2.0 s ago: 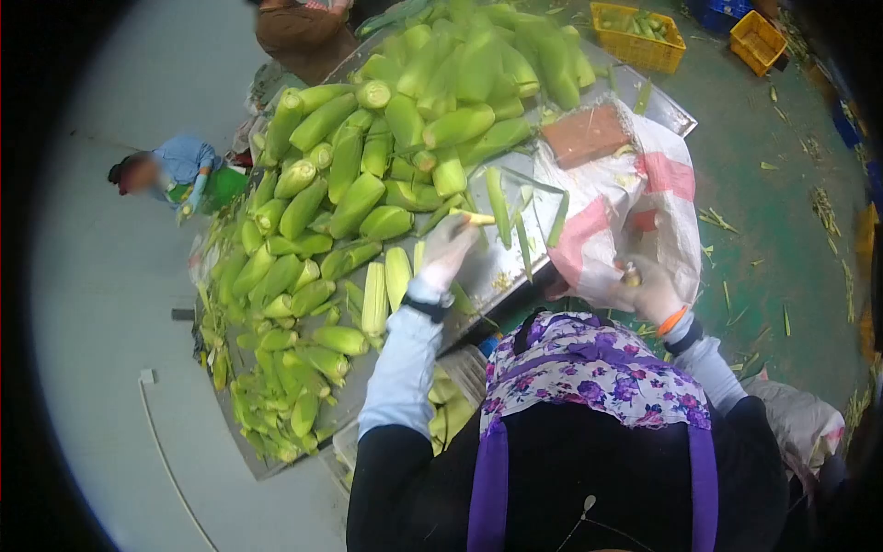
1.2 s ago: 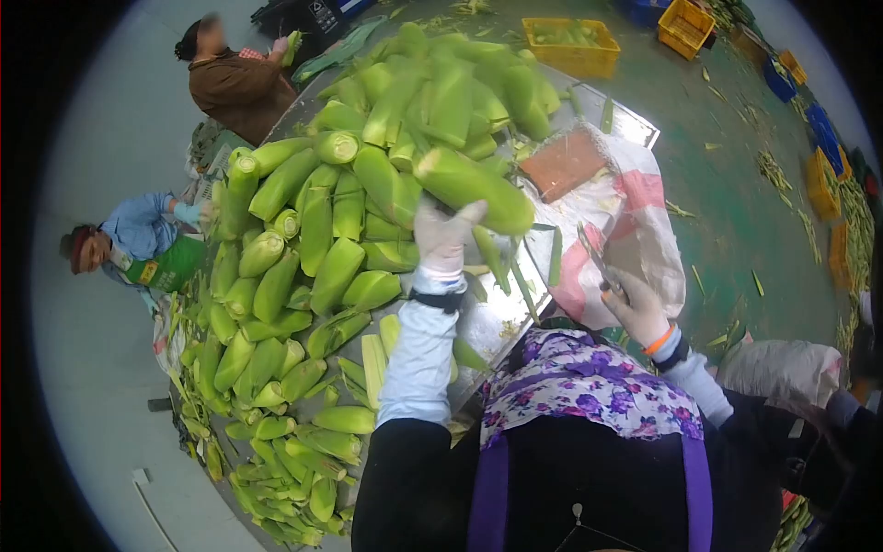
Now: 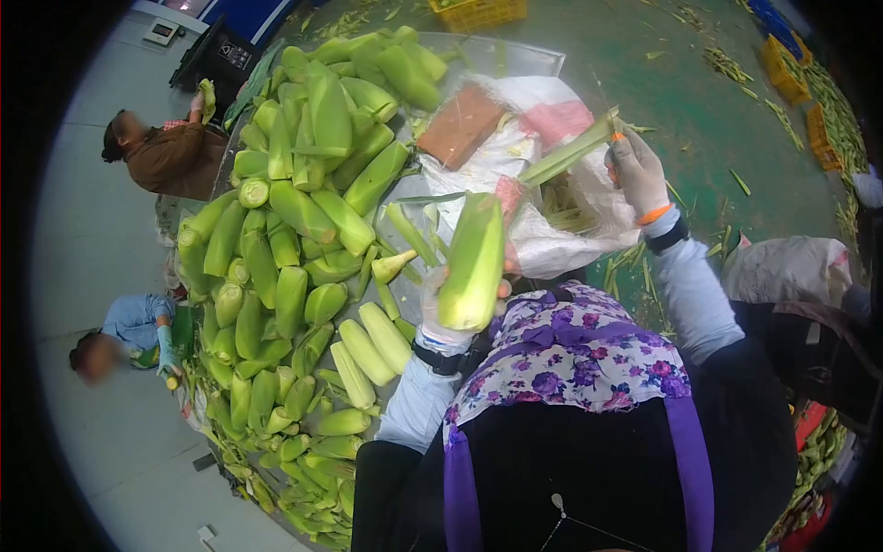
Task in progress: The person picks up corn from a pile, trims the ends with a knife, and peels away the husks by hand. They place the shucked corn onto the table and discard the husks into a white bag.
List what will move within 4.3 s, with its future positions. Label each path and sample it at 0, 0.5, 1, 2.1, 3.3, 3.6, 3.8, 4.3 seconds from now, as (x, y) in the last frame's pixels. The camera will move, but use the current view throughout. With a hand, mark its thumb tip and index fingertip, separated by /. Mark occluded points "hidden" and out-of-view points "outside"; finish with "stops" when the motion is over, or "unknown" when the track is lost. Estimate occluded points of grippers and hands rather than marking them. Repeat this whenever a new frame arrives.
curved knife with wooden handle: (615, 141) (516, 246) (480, 248) (514, 210) (535, 208) (503, 206) (497, 213) (514, 199)
ear of corn: (472, 262) (455, 242) (480, 233) (493, 238) (509, 234) (514, 232) (512, 236) (514, 241)
left hand: (439, 258)/(492, 240) (426, 233)/(454, 209) (448, 221)/(481, 203) (507, 253)/(493, 214) (527, 267)/(510, 216) (540, 266)/(523, 219) (540, 266)/(523, 222) (536, 276)/(521, 228)
right hand: (608, 140)/(599, 129) (544, 262)/(527, 213) (514, 265)/(504, 219) (517, 241)/(512, 221) (527, 236)/(514, 202) (536, 247)/(521, 214) (535, 245)/(524, 223) (533, 232)/(528, 216)

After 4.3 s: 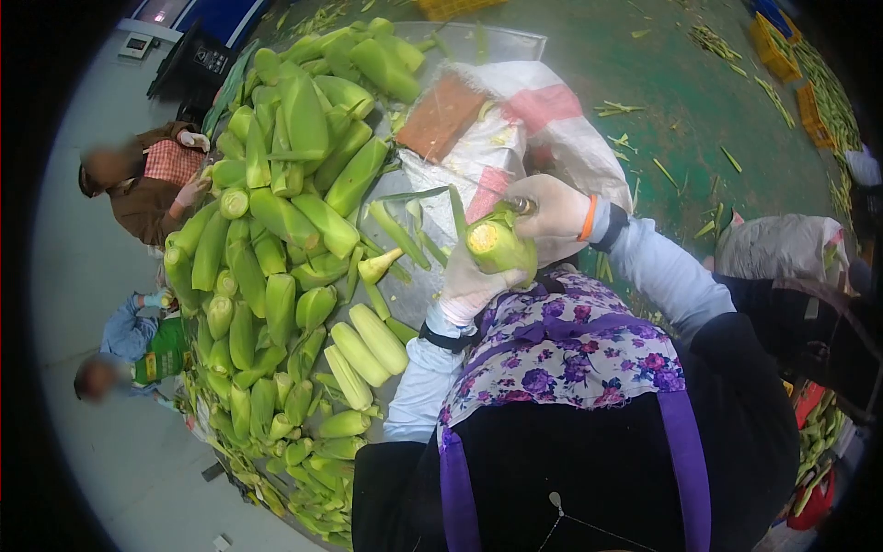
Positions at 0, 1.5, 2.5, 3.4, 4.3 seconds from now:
curved knife with wooden handle: (497, 195) (594, 158) (544, 138) (522, 148) (611, 133)
ear of corn: (498, 246) (435, 220) (457, 220) (502, 217) (436, 195)
left hand: (524, 275)/(506, 225) (393, 224)/(397, 211) (452, 224)/(426, 193) (517, 242)/(486, 182) (418, 204)/(396, 192)
right hand: (519, 229)/(513, 212) (575, 169)/(562, 165) (555, 171)/(549, 150) (524, 200)/(521, 192) (585, 132)/(580, 138)

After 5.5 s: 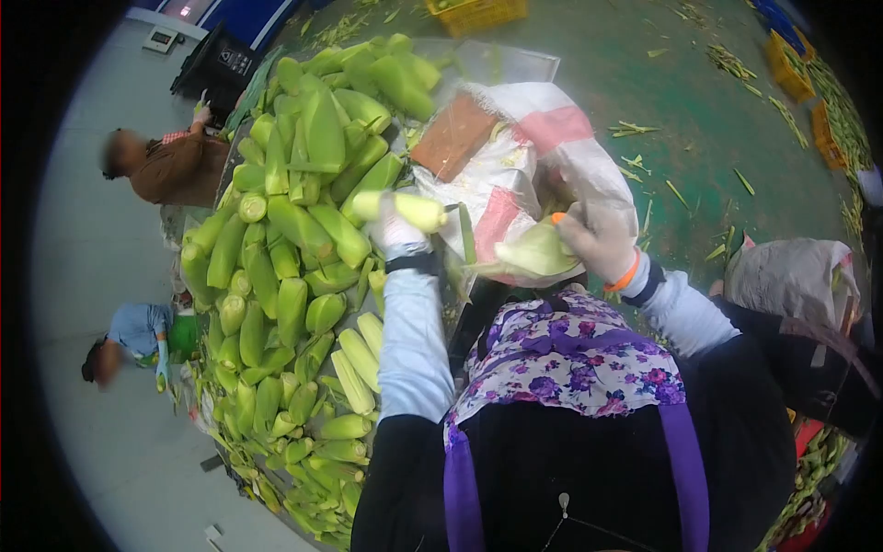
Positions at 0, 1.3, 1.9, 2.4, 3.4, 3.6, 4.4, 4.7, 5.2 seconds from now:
curved knife with wooden handle: (579, 204) (543, 152) (540, 160) (544, 229) (501, 224) (506, 218) (498, 212) (498, 213) (492, 266)
ear of corn: (400, 211) (473, 209) (413, 225) (401, 278) (346, 374) stops
ear of corn: (341, 233) (341, 233) (341, 233) (341, 233) (341, 233) (341, 233) (359, 253) (387, 259) (476, 219)
left hand: (387, 185)/(398, 189) (488, 220)/(465, 187) (415, 214)/(392, 202) (425, 274)/(381, 259) (344, 357)/(321, 349) (337, 346)/(313, 338) (370, 277)/(367, 251) (423, 290)/(375, 248) (450, 214)/(486, 199)
right hand: (554, 221)/(558, 227) (519, 182)/(514, 179) (553, 191)/(553, 171) (561, 238)/(544, 212) (532, 250)/(516, 210) (536, 249)/(523, 209) (534, 246)/(525, 198) (535, 247)/(526, 197) (538, 287)/(530, 247)

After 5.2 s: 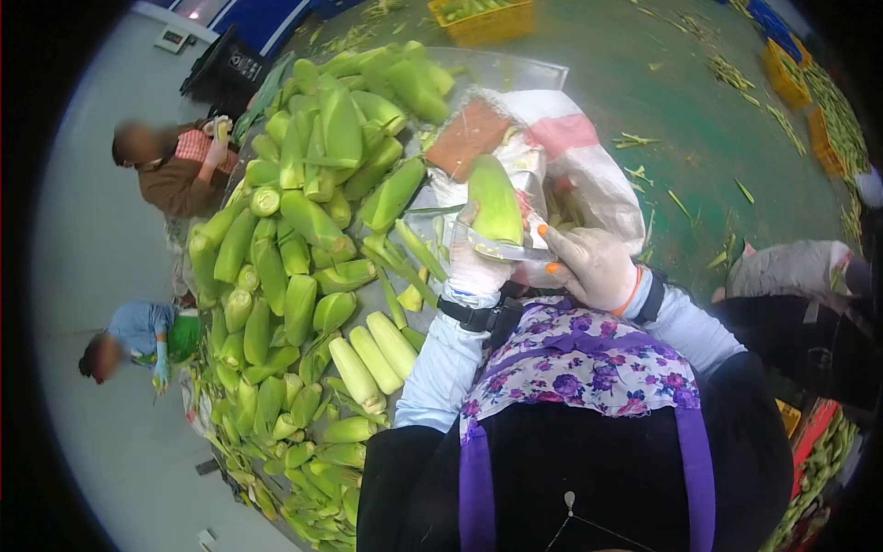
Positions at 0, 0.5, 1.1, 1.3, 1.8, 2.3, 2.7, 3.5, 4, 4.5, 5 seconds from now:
curved knife with wooden handle: (510, 251) (503, 239) (582, 166) (555, 185) (501, 224) (516, 211) (544, 193) (509, 171) (510, 180) (544, 185) (555, 128)
ear of corn: (495, 207) (502, 225) (476, 277) (459, 273) (488, 258) (499, 256) (499, 225) (507, 220) (499, 236) (482, 221) (491, 207)
left hand: (471, 201)/(504, 190) (471, 217)/(503, 202) (430, 294)/(489, 276) (416, 291)/(481, 261) (509, 277)/(493, 238) (523, 289)/(508, 243) (521, 231)/(495, 211) (529, 232)/(508, 199) (517, 269)/(503, 212) (498, 219)/(477, 206) (483, 196)/(463, 190)
right hand: (555, 272)/(548, 233) (541, 257)/(529, 220) (590, 150)/(588, 131) (579, 192)/(581, 169) (517, 261)/(514, 239) (514, 238)/(504, 222) (535, 196)/(530, 187) (523, 214)/(514, 190) (511, 211)/(506, 198) (533, 185)/(532, 190) (552, 165)/(544, 171)

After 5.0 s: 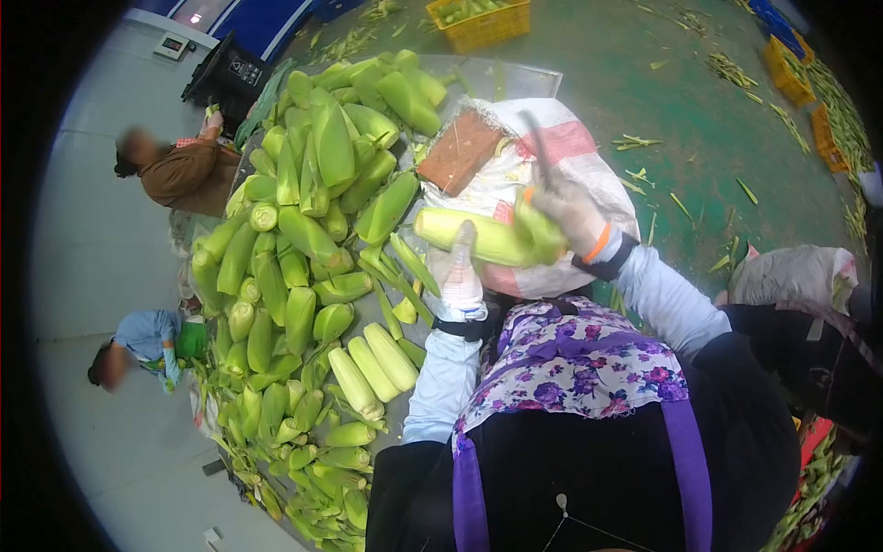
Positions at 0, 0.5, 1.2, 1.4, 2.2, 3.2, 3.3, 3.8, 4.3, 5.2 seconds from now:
curved knife with wooden handle: (539, 155) (609, 222) (482, 218) (500, 212) (538, 222) (547, 184) (548, 181) (513, 208) (561, 222) (516, 268)
ear of corn: (473, 236) (364, 262) (468, 259) (467, 260) (495, 253) (420, 249) (444, 247) (440, 265) (475, 300) (525, 289)
left hand: (465, 226)/(448, 217) (339, 250)/(359, 233) (477, 273)/(448, 227) (478, 282)/(451, 231) (529, 262)/(505, 230) (401, 239)/(399, 224) (429, 238)/(423, 221) (406, 247)/(413, 239) (493, 306)/(480, 268) (539, 285)/(535, 258)
right hand: (535, 195)/(528, 199) (575, 255)/(573, 249) (492, 256)/(491, 233) (495, 242)/(495, 229) (514, 234)/(512, 217) (581, 165)/(581, 163) (543, 189)/(543, 183) (504, 245)/(501, 243) (589, 240)/(586, 228) (553, 276)/(562, 264)

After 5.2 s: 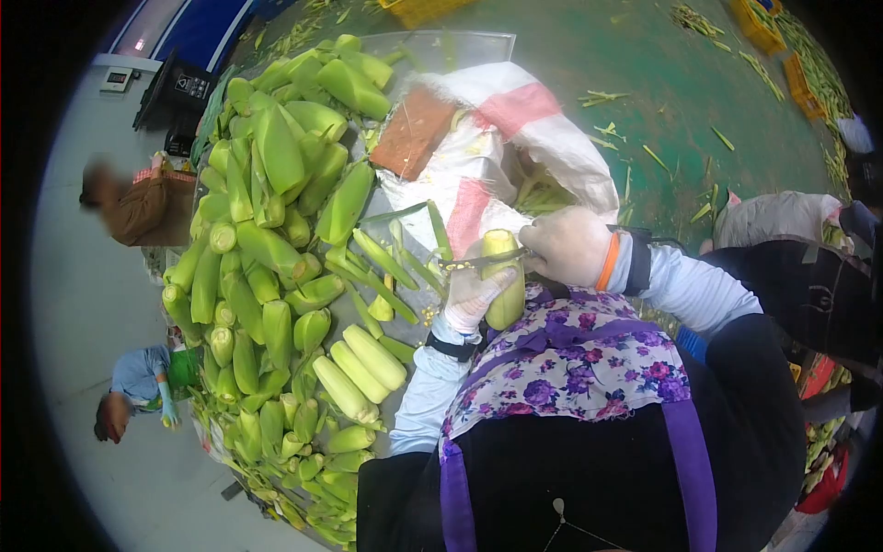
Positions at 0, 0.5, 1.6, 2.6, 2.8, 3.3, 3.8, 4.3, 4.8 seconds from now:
curved knife with wooden handle: (488, 258) (498, 251) (524, 223) (471, 287) (476, 280) (496, 269) (510, 263) (537, 236) (506, 267)
ear of corn: (502, 279) (513, 267) (499, 272) (476, 297) (483, 289) (509, 251) (526, 247) (514, 252) (518, 253)
left hand: (517, 274)/(509, 243) (539, 260)/(530, 236) (511, 278)/(492, 222) (505, 309)/(494, 261) (510, 290)/(497, 260) (554, 266)/(538, 240) (566, 261)/(545, 234) (546, 265)/(521, 235) (563, 270)/(528, 235)
right hand: (531, 262)/(539, 247) (538, 252)/(548, 238) (569, 234)/(558, 210) (515, 283)/(504, 262) (523, 280)/(513, 256) (544, 269)/(543, 243) (554, 265)/(555, 237) (580, 241)/(577, 219) (552, 270)/(546, 243)

